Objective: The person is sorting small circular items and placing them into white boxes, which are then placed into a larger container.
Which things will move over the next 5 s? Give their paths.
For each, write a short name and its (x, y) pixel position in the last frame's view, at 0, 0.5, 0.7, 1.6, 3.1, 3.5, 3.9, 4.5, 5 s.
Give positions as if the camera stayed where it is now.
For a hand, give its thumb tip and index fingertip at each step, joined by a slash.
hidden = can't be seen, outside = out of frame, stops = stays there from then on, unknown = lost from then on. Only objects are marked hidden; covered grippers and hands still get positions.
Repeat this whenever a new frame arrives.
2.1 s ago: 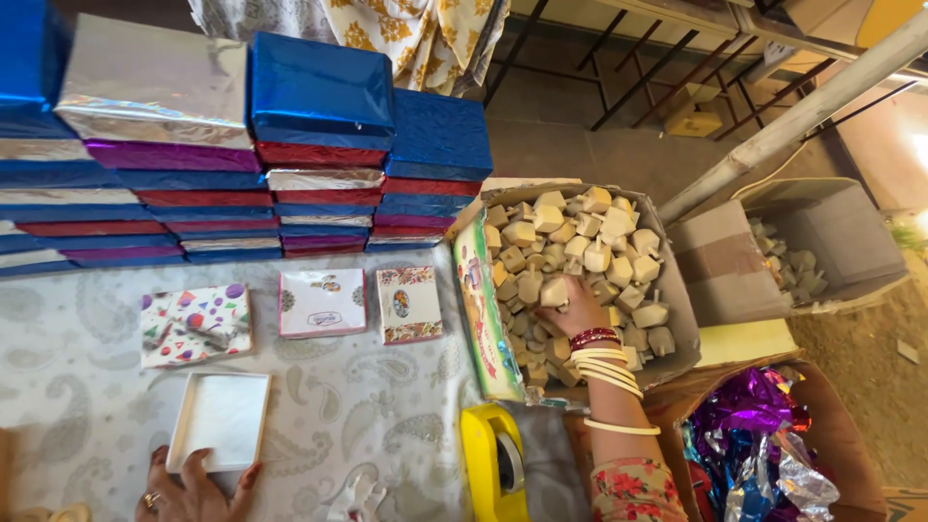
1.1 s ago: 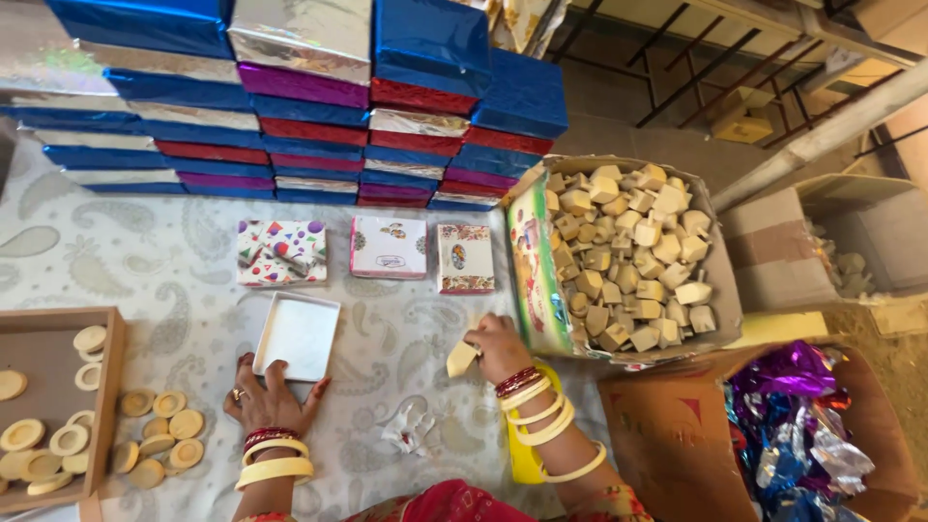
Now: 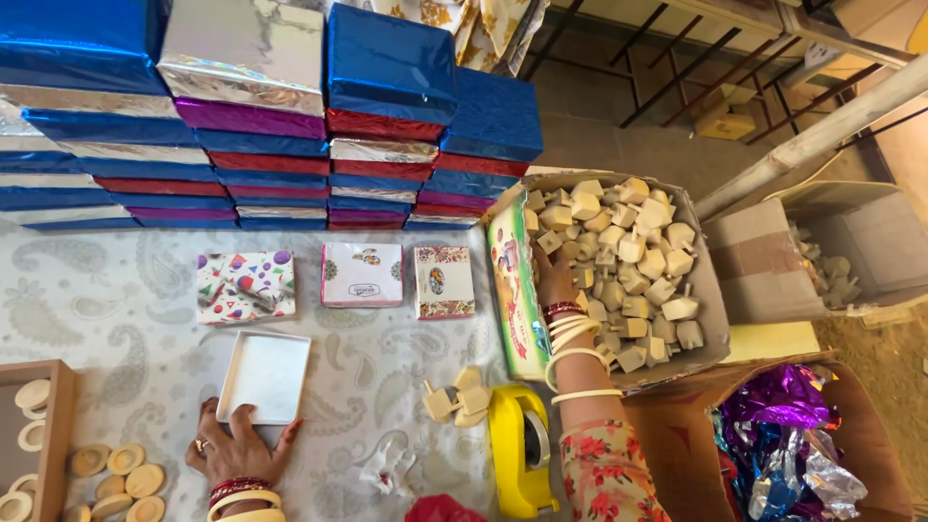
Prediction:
second handful of wooden spinning tops: hidden hidden hidden hidden (550, 248) (531, 317) (462, 362) (450, 379) (450, 379)
small white cloth: (387, 464) (387, 464) (387, 464) (387, 464) (387, 464) (387, 464) (387, 464) (380, 484) (403, 400)
left hand: (295, 421)/(245, 406) (289, 420)/(238, 404) (290, 420)/(239, 405) (299, 421)/(248, 408) (302, 418)/(250, 408) (301, 419)/(250, 408) (294, 421)/(244, 408) (289, 431)/(245, 413) (270, 449)/(231, 422)
right hand: (540, 266)/(533, 242) (520, 282)/(523, 254) (523, 285)/(521, 260) (554, 269)/(558, 239) (541, 265)/(539, 246) (502, 341)/(518, 310) (467, 365)/(475, 342) (386, 498)/(367, 477) (402, 419)/(405, 389)

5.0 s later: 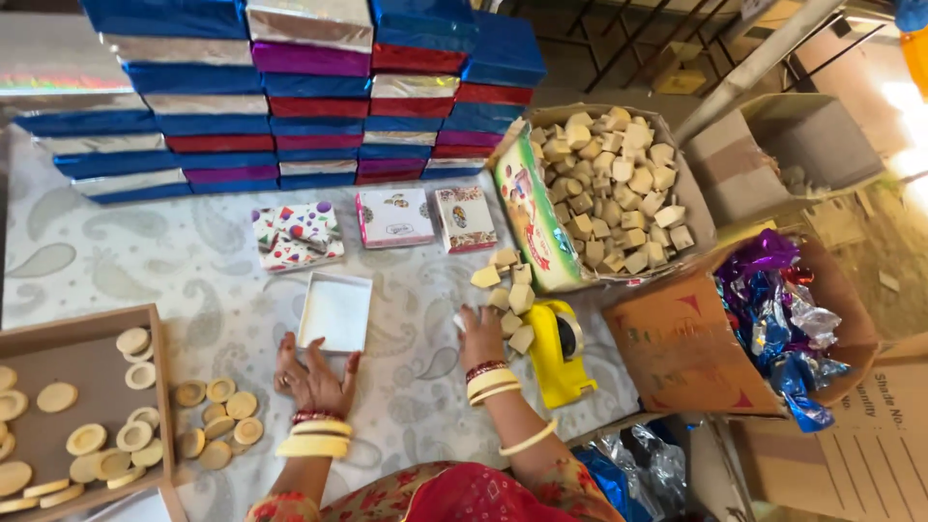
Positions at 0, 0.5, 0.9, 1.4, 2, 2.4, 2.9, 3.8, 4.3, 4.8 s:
small white cloth: (460, 322) (420, 359) (410, 361) (450, 354) (454, 371) (418, 357) (413, 365) (418, 358) (421, 359) (423, 364)
wooden spinning top: hidden hidden (404, 372) (421, 372) (425, 371) (410, 365) hidden hidden (409, 370) (401, 367)
left hand: (361, 360)/(324, 342) (396, 383)/(397, 354) (398, 374)/(391, 349) (399, 372)/(400, 364) (402, 371)/(402, 363) (392, 372)/(395, 363) (396, 377)/(398, 366) (392, 375)/(395, 368) (403, 375)/(399, 365) (409, 381)/(389, 347)
right hand: (463, 335)/(462, 308) (435, 363)/(409, 355) (412, 374)/(401, 354) (449, 364)/(446, 353) (461, 389)/(448, 372) (419, 378)/(412, 365) (420, 383)/(403, 377) (428, 377)/(406, 363) (423, 380)/(411, 358) (415, 372)/(411, 358)

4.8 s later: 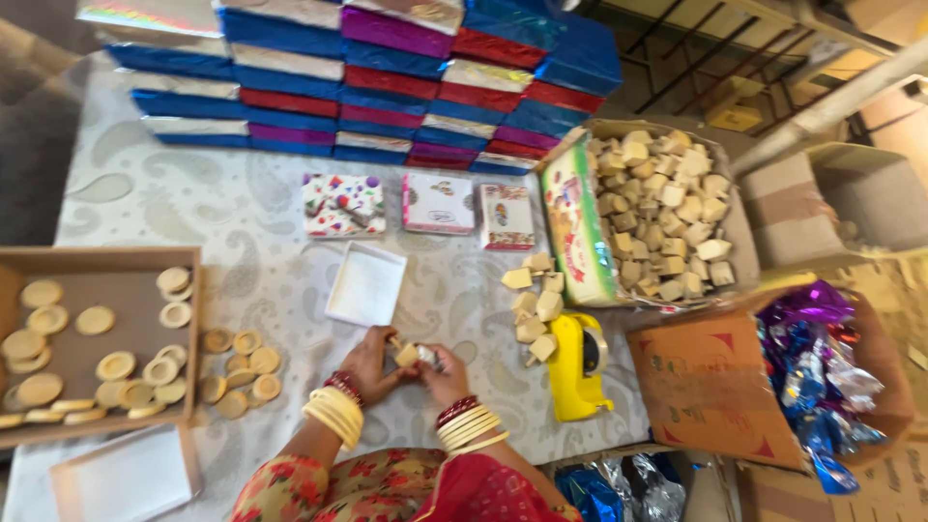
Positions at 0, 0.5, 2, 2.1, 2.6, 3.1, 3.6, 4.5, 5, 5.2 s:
small white cloth: (426, 354) (448, 343) (433, 363) (426, 355) (448, 357) (455, 354) (456, 342) (455, 354) (459, 346) (398, 350)
wooden spinning top: (406, 354) (408, 353) (418, 370) (409, 357) (429, 359) (434, 354) (437, 341) (433, 355) (412, 357) (393, 356)
left hand: (412, 368)/(397, 333) (409, 361)/(404, 332) (421, 385)/(416, 350) (413, 373)/(409, 344) (432, 370)/(433, 346) (432, 358)/(427, 336) (422, 339)/(419, 328) (431, 364)/(427, 341) (410, 373)/(406, 339) (397, 373)/(400, 342)
right hand: (418, 360)/(416, 346) (434, 347)/(438, 330) (432, 345)/(425, 346) (432, 347)/(424, 343) (449, 339)/(439, 337) (456, 341)/(447, 335) (460, 329)/(454, 324) (454, 337)/(450, 333) (463, 335)/(459, 325) (413, 367)/(403, 350)

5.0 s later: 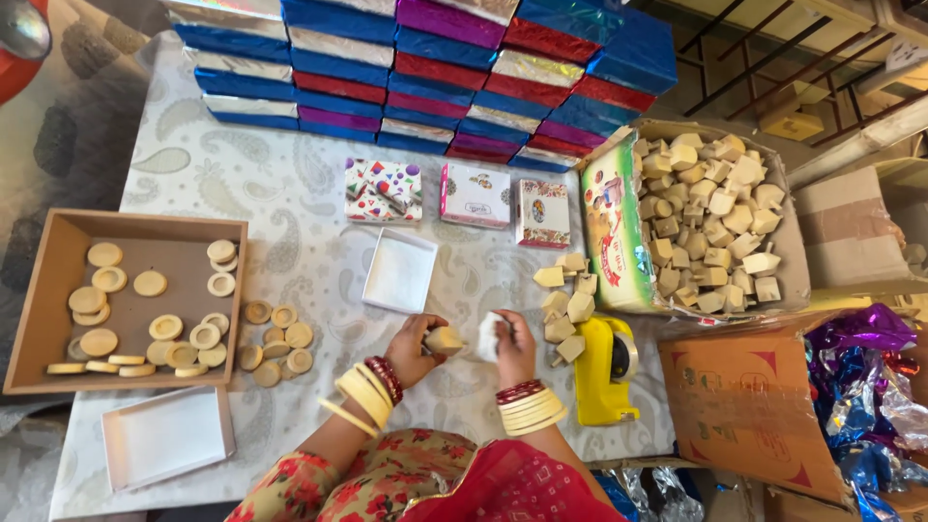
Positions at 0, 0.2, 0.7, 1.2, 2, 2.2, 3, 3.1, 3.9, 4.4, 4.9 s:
small white cloth: (490, 335) (431, 332) (446, 325) (471, 329) (467, 327) (436, 330) (447, 324) (465, 327) (456, 331) (437, 339) (499, 354)
wooden spinning top: (444, 341) (424, 338) (434, 342) (442, 337) (440, 332) (428, 332) (432, 328) (437, 325) (439, 327) (430, 336) (439, 336)
left hand: (440, 356)/(439, 322) (427, 355)/(433, 324) (432, 352)/(431, 323) (434, 354)/(430, 325) (433, 345)/(429, 317) (431, 344)/(428, 312) (427, 342)/(430, 309) (427, 339)/(430, 309) (437, 346)/(429, 317) stops
right hand: (496, 325)/(493, 315) (444, 351)/(436, 332) (457, 334)/(452, 315) (481, 344)/(469, 325) (475, 334)/(460, 325) (457, 345)/(440, 336) (462, 341)/(450, 339) (471, 340)/(460, 337) (464, 344)/(457, 329) (448, 350)/(434, 337) (504, 361)/(502, 345)

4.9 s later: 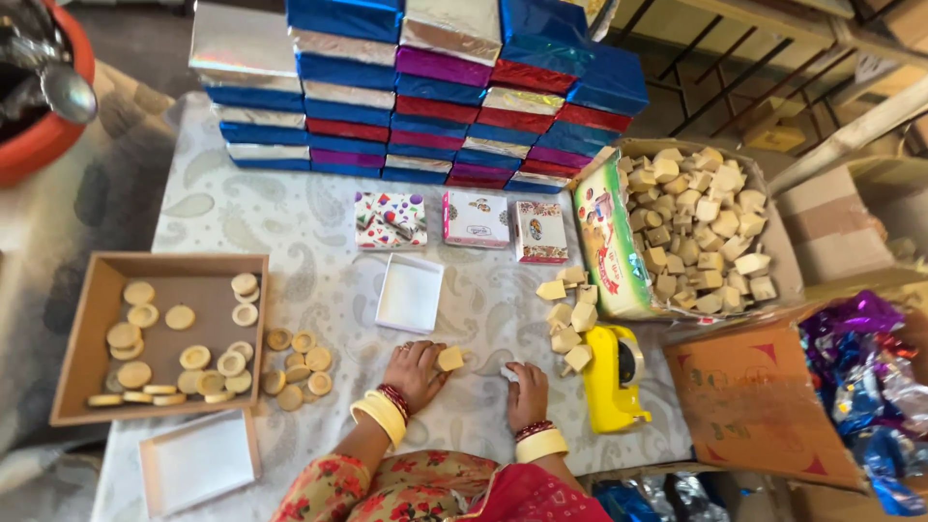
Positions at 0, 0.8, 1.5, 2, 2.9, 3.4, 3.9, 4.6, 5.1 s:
small white cloth: (509, 373) (504, 364) (502, 365) (503, 365) (506, 366) (460, 361) (485, 354) (480, 360) (484, 347)
wooden spinning top: (450, 358) (409, 271) (400, 275) stops
wooden spinning top: hidden (563, 313) (563, 313) (551, 313) (481, 356) (474, 362) (467, 369) (460, 370) (459, 356)
left hand: (447, 373)/(441, 345) (398, 287)/(401, 246) (426, 293)/(431, 255) (543, 323)/(528, 320) (457, 370)/(453, 363) (450, 375)/(449, 368) (450, 372)/(447, 367) (434, 377)/(436, 371) (435, 369)/(434, 367)
right hand: (515, 379)/(511, 363) (506, 379)/(506, 360) (504, 379)/(505, 362) (504, 381)/(510, 358) (506, 377)/(506, 360) (464, 372)/(461, 345) (485, 359)/(478, 348) (483, 376)/(467, 361) (473, 375)/(482, 371)

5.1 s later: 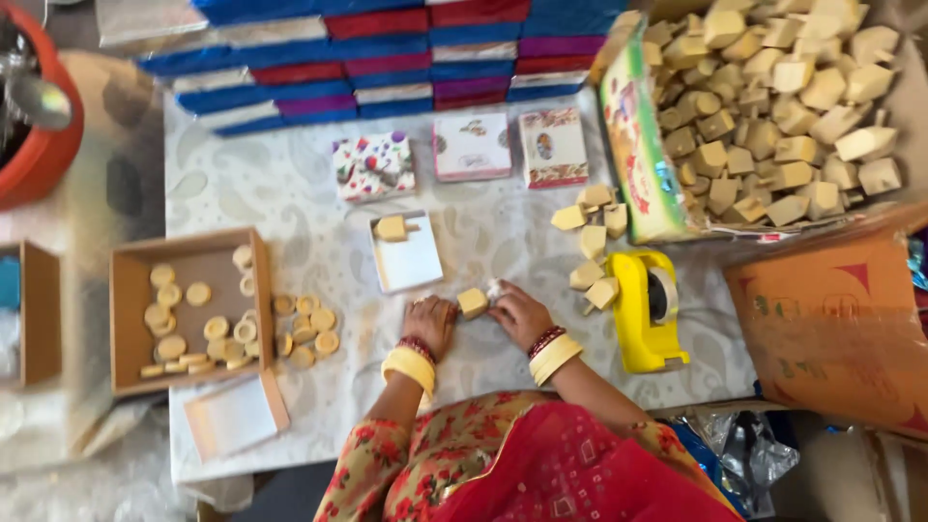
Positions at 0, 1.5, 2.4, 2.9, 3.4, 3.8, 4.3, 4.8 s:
small white cloth: (494, 290) (491, 289) (474, 294) (464, 296) (471, 296) (471, 286) (460, 313) (469, 313)
wooden spinning top: (471, 302) (467, 305) (454, 314) stops
left hand: (451, 315)/(452, 313) (446, 324)/(449, 309) (446, 317)/(446, 306) (449, 312)/(448, 308) (464, 330)/(445, 302) (462, 322)/(446, 295) (457, 327)/(454, 297) (459, 326)/(453, 299)
right hand: (485, 320)/(495, 315) (494, 302)/(477, 286) (471, 320)/(450, 305) (477, 307)/(468, 286) (463, 305)/(464, 292) (478, 302)/(478, 271) (476, 320)/(465, 299) (478, 306)/(475, 290)

